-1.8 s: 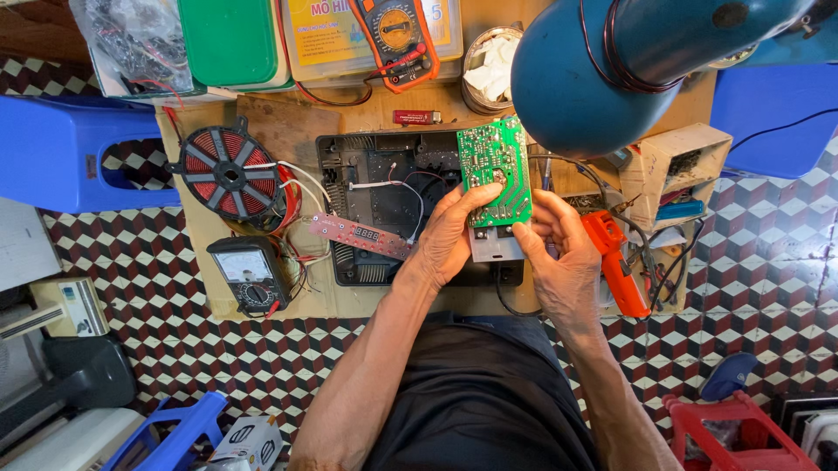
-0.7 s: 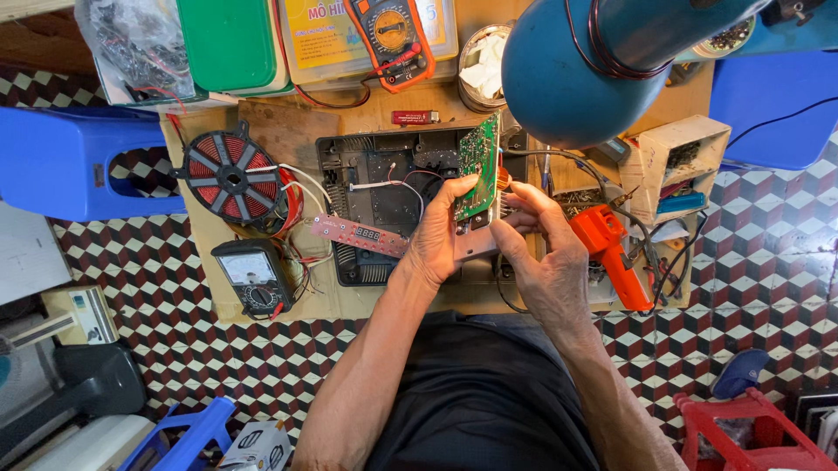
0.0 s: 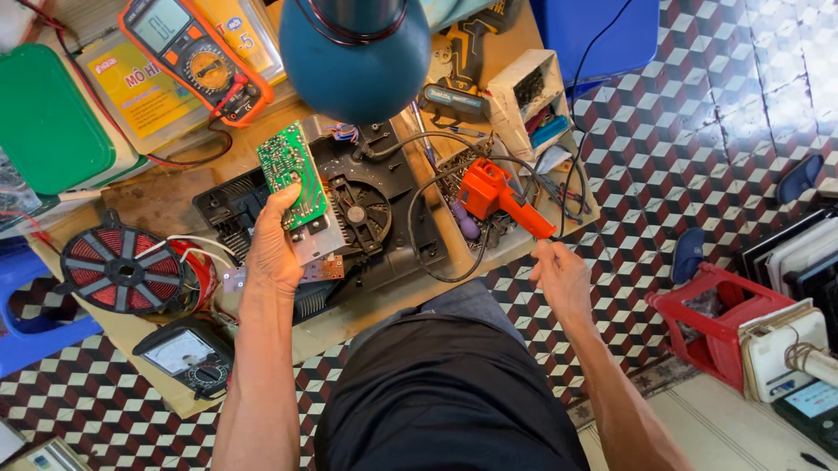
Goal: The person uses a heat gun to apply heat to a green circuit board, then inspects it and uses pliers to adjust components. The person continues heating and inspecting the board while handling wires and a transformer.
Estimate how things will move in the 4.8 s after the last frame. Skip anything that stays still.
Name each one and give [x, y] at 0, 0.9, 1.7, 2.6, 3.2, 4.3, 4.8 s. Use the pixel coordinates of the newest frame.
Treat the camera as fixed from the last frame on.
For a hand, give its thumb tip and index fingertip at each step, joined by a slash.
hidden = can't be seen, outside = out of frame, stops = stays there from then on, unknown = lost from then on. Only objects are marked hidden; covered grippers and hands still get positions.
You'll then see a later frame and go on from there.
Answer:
green circuit board with heatsink: [299, 187] [306, 212] [336, 204] [330, 171] stops
orange-handled needle-nose pliers: hidden hidden [668, 284] [385, 217] [374, 212] [363, 207] [360, 208]
left hand: [291, 188]/[302, 183] [305, 212]/[313, 204] [335, 205]/[343, 193] [328, 179]/[332, 161] [330, 172]/[334, 155] [333, 181]/[332, 165] [330, 178]/[332, 162]
right hand: [539, 247]/[533, 257] [523, 241]/[526, 231] [722, 276]/[705, 280] [378, 220]/[369, 243] [374, 216]/[363, 239] [374, 211]/[364, 236] [371, 209]/[358, 238]

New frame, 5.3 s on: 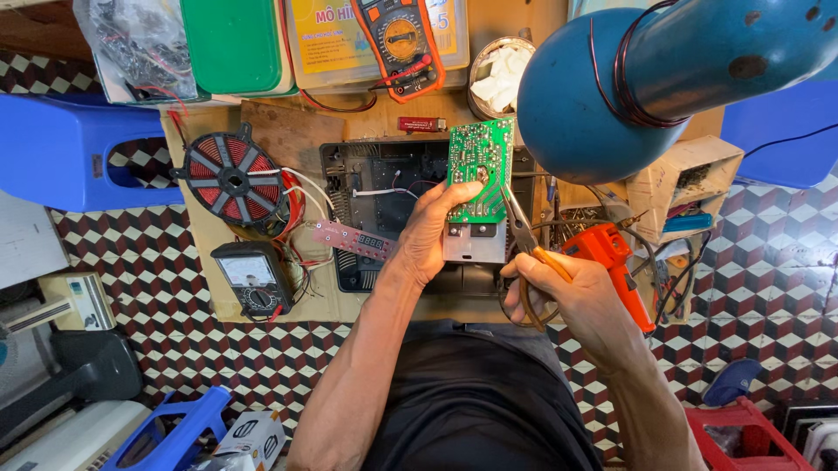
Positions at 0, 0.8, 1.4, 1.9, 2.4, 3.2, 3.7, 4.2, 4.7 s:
green circuit board with heatsink: [479, 184] [475, 188] [476, 186] [488, 189] [506, 191] [480, 191] [460, 188] [466, 199] [481, 197]
orange-handled needle-nose pliers: [529, 249] [534, 247] [532, 248] [541, 254] [557, 243] [541, 244] [524, 250] [525, 246] hidden
left hand: [473, 186]/[487, 177] [466, 183]/[486, 185] [467, 180]/[484, 181] [488, 189]/[496, 179] [506, 204]/[508, 194] [459, 182]/[489, 181] [435, 188]/[464, 193] [442, 189]/[473, 192] [467, 196]/[485, 184]
right hand: [526, 258]/[505, 274] [533, 261]/[512, 282] [531, 263]/[510, 284] [538, 269]/[521, 283] [554, 257]/[536, 266] [529, 260]/[538, 260] [523, 261]/[532, 261] [528, 256]/[541, 255] [526, 230]/[514, 214]

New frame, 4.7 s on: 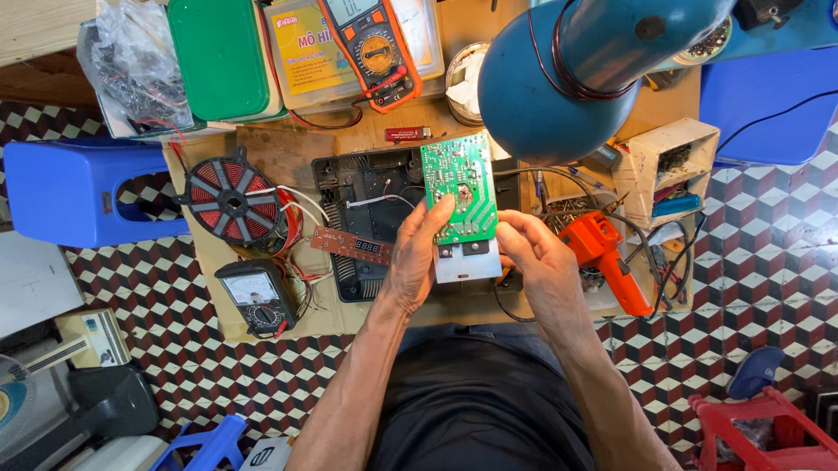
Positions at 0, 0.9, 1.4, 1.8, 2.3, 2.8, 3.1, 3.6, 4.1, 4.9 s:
green circuit board with heatsink: [460, 201] [480, 204] [474, 210] [469, 207] [472, 203] [440, 187] [428, 176] [435, 172] [481, 161] [488, 166]
left hand: [445, 201]/[463, 189] [452, 206]/[479, 201] [466, 214]/[490, 209] [451, 203]/[491, 200] [441, 217]/[477, 206] [402, 207]/[433, 191] [393, 201]/[429, 186] [417, 196]/[444, 193] [466, 195]/[459, 174] [490, 183]/[472, 148]
right hand: [505, 230]/[494, 216] [515, 236]/[499, 216] [508, 243]/[494, 224] [502, 243]/[487, 223] [505, 241]/[493, 229] [462, 224]/[454, 213] [486, 235]/[491, 224] [461, 221]/[456, 167] [497, 193]/[477, 168] [518, 170]/[500, 175]

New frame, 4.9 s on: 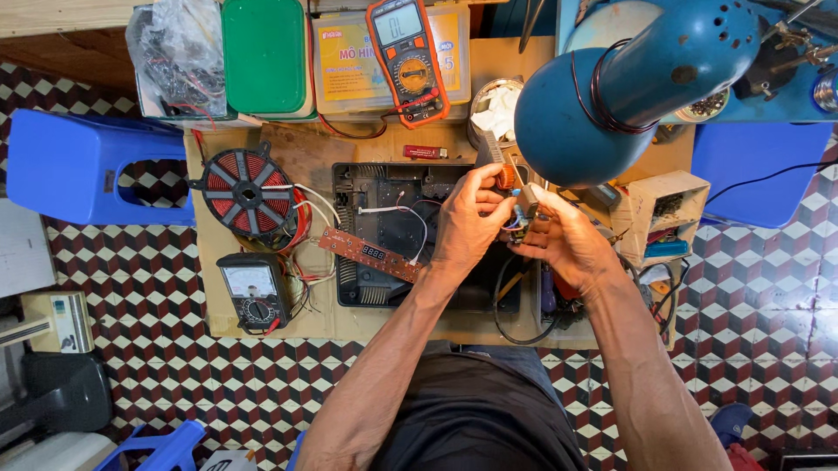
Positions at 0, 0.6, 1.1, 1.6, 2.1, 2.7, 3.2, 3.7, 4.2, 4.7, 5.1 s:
green circuit board with heatsink: [513, 183] [524, 181] [502, 184] [482, 192] [503, 199] [496, 218] [501, 235] [499, 236] [481, 201] [488, 197] [475, 196]
orange soldering gun: [567, 284] [567, 284] [567, 284] [567, 284] [567, 284] [567, 284] [567, 284] [567, 284] [567, 284] [628, 290] [733, 346]
left hand: [513, 199]/[500, 165] [511, 184]/[508, 159] [505, 192]/[490, 160] [461, 201]/[459, 174] [457, 216]/[471, 193] [454, 225]/[489, 227] [447, 205]/[497, 213] [421, 215]/[485, 209] [399, 189]/[468, 179] [409, 182]/[475, 170] [395, 187]/[462, 168]
right hand: [542, 190]/[521, 194] [558, 174]/[524, 188] [523, 188]/[513, 198] [494, 227]/[503, 209] [542, 217]/[527, 189] [541, 211]/[520, 195] [541, 207]/[521, 201] [526, 207]/[508, 201] [638, 261]/[642, 247] [608, 307]/[638, 280] [650, 340]/[689, 318]

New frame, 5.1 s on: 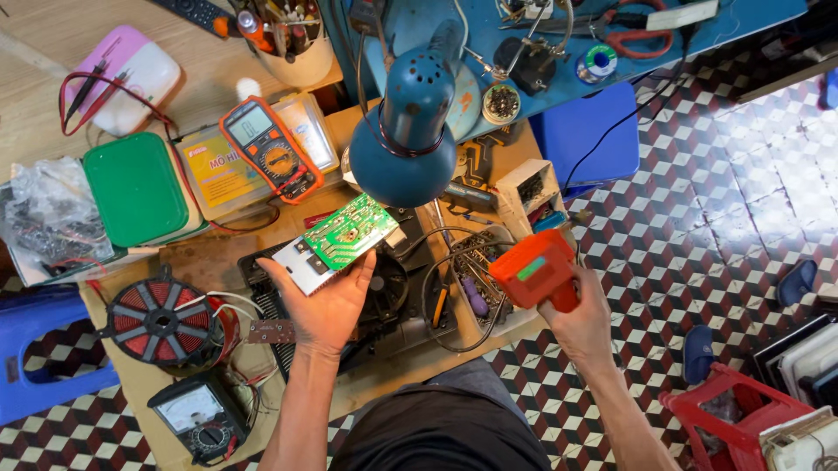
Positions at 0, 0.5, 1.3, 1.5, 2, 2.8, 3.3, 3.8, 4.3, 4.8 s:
orange soldering gun: [536, 270] [587, 207] [580, 212] [574, 211] [573, 208] [570, 204] [578, 202] [534, 275] [486, 275] [486, 272]
left hand: [258, 258]/[321, 221] [257, 250]/[319, 219] [271, 243]/[327, 219] [273, 245]/[328, 220] [268, 247]/[327, 225] [263, 248]/[329, 224] [266, 255]/[335, 228] [264, 260]/[338, 223] stops
right hand: [542, 299]/[561, 268] [555, 222]/[550, 233] [546, 226]/[544, 236] [543, 225]/[543, 234] [542, 225]/[542, 240] [537, 223]/[539, 239] [546, 218]/[545, 228] [488, 294]/[488, 278] [449, 316]/[441, 306] [449, 312]/[442, 307]

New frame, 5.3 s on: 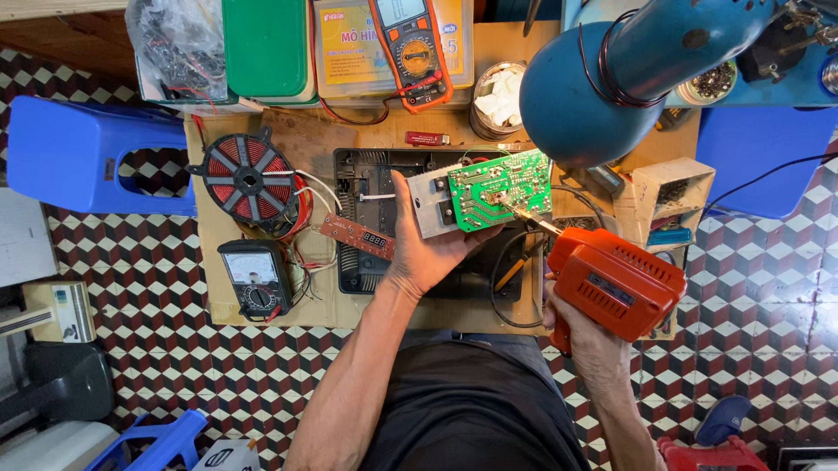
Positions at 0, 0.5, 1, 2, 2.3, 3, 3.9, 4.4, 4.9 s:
left hand: [387, 174]/[472, 164] [389, 168]/[473, 162] [393, 171]/[472, 167] [396, 170]/[462, 171] [396, 169]/[465, 170] [391, 172]/[469, 170] [392, 174]/[474, 171] [400, 182]/[479, 177] [402, 183]/[481, 174]

